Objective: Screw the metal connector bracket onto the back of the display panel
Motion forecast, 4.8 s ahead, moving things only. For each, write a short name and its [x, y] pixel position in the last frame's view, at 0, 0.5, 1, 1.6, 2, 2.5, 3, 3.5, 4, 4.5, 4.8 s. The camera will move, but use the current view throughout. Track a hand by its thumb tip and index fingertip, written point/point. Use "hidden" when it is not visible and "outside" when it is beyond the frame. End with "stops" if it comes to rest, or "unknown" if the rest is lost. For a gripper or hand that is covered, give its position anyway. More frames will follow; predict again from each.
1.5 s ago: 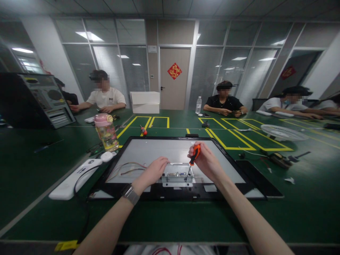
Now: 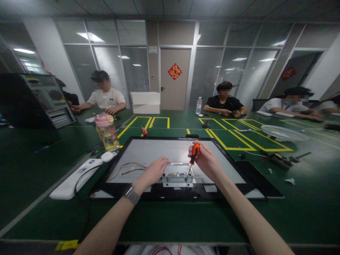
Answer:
right hand: [199, 146]/[194, 144] [198, 149]/[195, 145] [199, 148]/[194, 143] [198, 149]/[193, 143] [195, 150]/[192, 144] [194, 150]/[193, 144] [194, 150]/[194, 145] [196, 149]/[195, 145] [196, 148]/[193, 144] [196, 148]/[193, 143] [185, 148]/[182, 145]

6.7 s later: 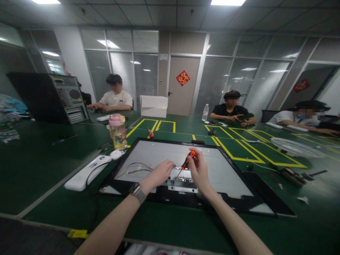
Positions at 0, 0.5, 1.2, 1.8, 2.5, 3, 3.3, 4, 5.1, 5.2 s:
orange and black screwdriver: [185, 164] [185, 164] [191, 160] [191, 161] [191, 160] [191, 161] [190, 161] [190, 162] [186, 165] [186, 165]
left hand: [172, 167]/[177, 167] [172, 181]/[174, 184] [172, 183]/[176, 188] [171, 178]/[176, 182] [172, 182]/[174, 187] stops
right hand: [189, 157]/[190, 151] [187, 158]/[187, 152] [196, 152]/[197, 146] [197, 152]/[198, 146] [196, 152]/[197, 146] [196, 152]/[197, 146] [195, 152]/[197, 146] [195, 153]/[196, 147] [192, 155]/[193, 150] [191, 155]/[192, 149]

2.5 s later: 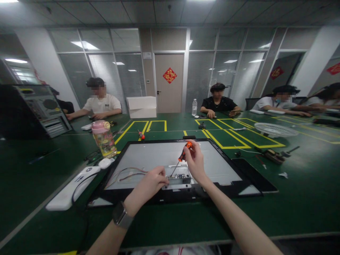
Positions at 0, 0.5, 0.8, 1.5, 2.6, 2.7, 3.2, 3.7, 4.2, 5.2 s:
orange and black screwdriver: [181, 157] [181, 157] [180, 158] [180, 159] [177, 162] [177, 163] [176, 163] [175, 163] [176, 163] [173, 164]
right hand: [185, 148]/[186, 142] [185, 148]/[186, 142] [184, 149]/[185, 142] [184, 150]/[185, 143] [181, 152]/[181, 146] [180, 152]/[181, 146] [178, 155]/[179, 148] [178, 155]/[179, 148] [179, 155]/[180, 148] [176, 158]/[173, 150]

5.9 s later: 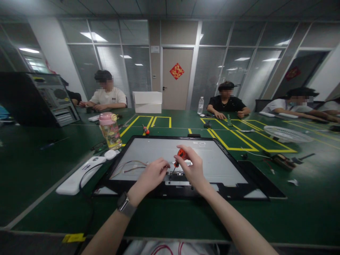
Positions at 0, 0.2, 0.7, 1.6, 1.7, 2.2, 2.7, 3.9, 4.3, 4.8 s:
left hand: [165, 168]/[170, 170] [164, 166]/[168, 168] [160, 166]/[168, 163] [162, 163]/[170, 163] stops
right hand: [177, 156]/[176, 148] [180, 155]/[176, 145] [185, 150]/[180, 142] [184, 149]/[182, 146] [185, 148]/[182, 145] [185, 149]/[181, 145] [187, 148]/[182, 144] [188, 148]/[181, 142] [181, 152]/[181, 149] [187, 147]/[183, 148]

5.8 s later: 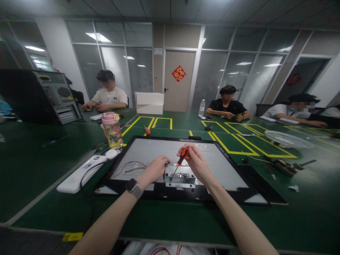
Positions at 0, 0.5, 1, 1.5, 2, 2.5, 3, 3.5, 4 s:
right hand: [189, 148]/[184, 148] [189, 148]/[185, 147] [189, 148]/[185, 150] [188, 149]/[184, 148] [187, 150]/[182, 147] [181, 156]/[180, 148] [182, 154]/[182, 147] stops

